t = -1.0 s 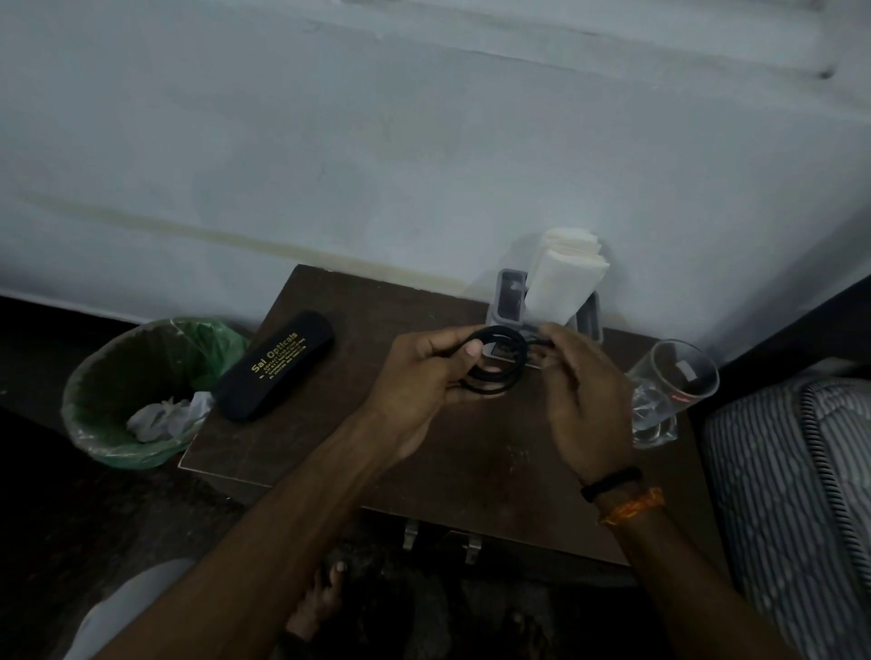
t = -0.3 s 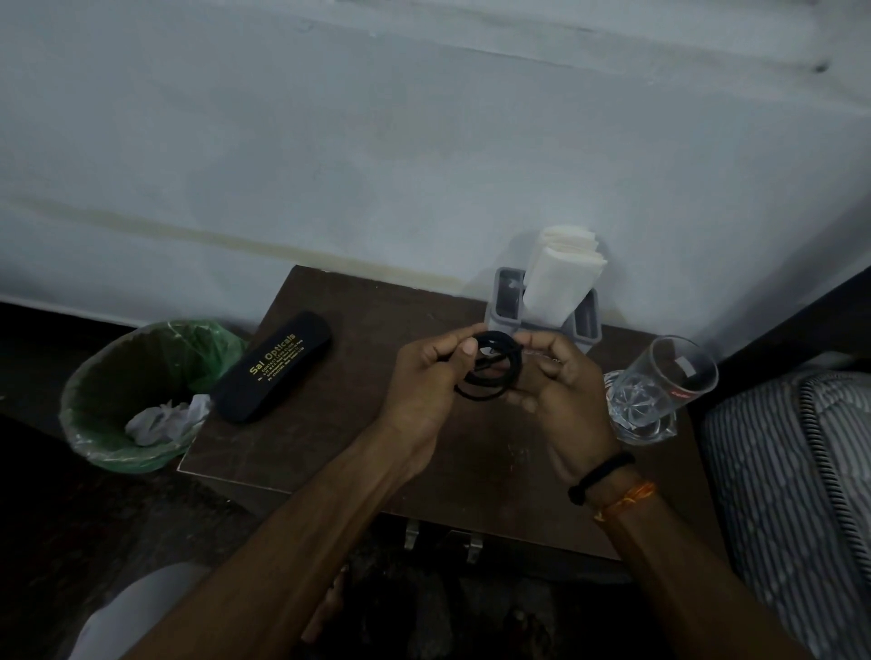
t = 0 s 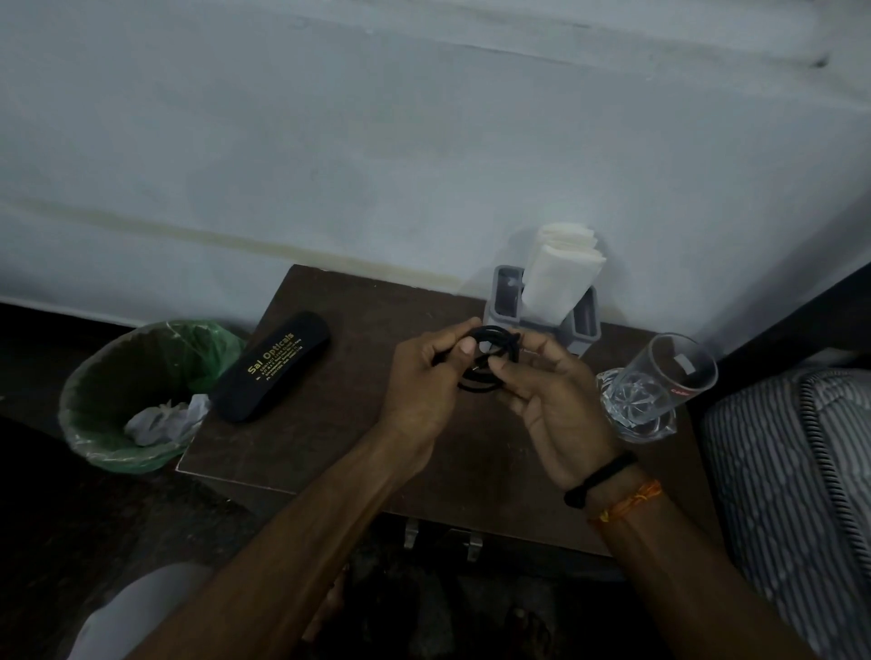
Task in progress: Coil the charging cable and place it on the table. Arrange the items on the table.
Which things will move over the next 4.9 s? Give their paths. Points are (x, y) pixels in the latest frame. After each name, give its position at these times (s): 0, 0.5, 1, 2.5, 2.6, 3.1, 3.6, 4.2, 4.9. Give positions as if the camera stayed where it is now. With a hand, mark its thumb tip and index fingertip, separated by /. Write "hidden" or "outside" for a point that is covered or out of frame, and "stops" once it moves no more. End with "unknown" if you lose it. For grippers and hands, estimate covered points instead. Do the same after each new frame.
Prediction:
black charging cable: (486, 357) (500, 359) (472, 374) (423, 334) (423, 334) (423, 334) (430, 343) (436, 327) (439, 315)
black glasses case: (272, 365) (272, 365) (272, 365) (287, 340) (296, 327) (329, 290) (324, 287) (324, 287) (332, 290)
left hand: (473, 345)/(483, 320) (483, 349)/(489, 315) (454, 359)/(451, 351) (290, 376)/(278, 320) (296, 360)/(291, 305) (312, 319)/(322, 273) (427, 368)/(426, 329) (428, 344)/(434, 321) (330, 302)/(326, 255)
right hand: (497, 361)/(497, 337) (491, 358)/(486, 336) (482, 386)/(492, 356) (405, 373)/(397, 377) (394, 373)/(388, 376) (399, 367)/(394, 368) (473, 373)/(466, 372) (486, 380)/(484, 382) (492, 376)/(490, 378)

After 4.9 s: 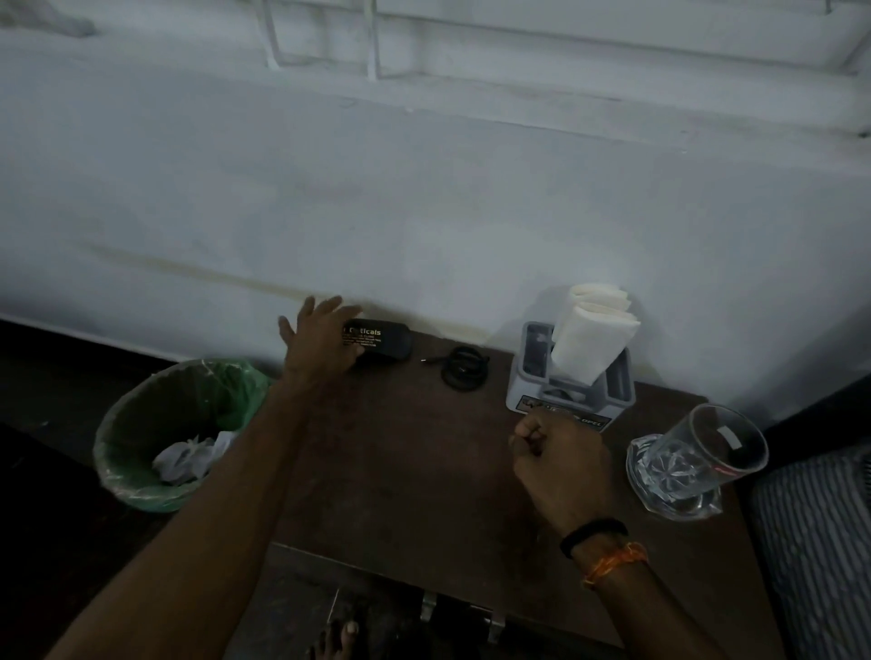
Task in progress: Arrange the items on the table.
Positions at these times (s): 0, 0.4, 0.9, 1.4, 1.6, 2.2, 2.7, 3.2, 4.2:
clear drinking glass: (705, 452) (705, 452) (705, 452) (705, 452) (705, 452) (701, 438) (706, 404) (696, 393) (695, 393)
clear glass coaster: (672, 480) (672, 480) (672, 480) (672, 480) (672, 480) (673, 464) (678, 430) (672, 420) (675, 422)
left hand: (357, 352)/(356, 305) (371, 362)/(381, 322) (456, 359)/(455, 326) (608, 498)/(610, 460) (603, 510)/(605, 456) (587, 509)/(589, 466) (589, 502)/(596, 453) (590, 500)/(597, 451) (556, 478)/(522, 416)
right hand: (518, 439)/(516, 442) (523, 432)/(522, 435) (567, 441)/(570, 449) (685, 514)/(730, 520) (637, 509)/(728, 485) (630, 473)/(687, 449) (639, 443)/(695, 416) (643, 435)/(684, 404) (599, 461)/(631, 428)

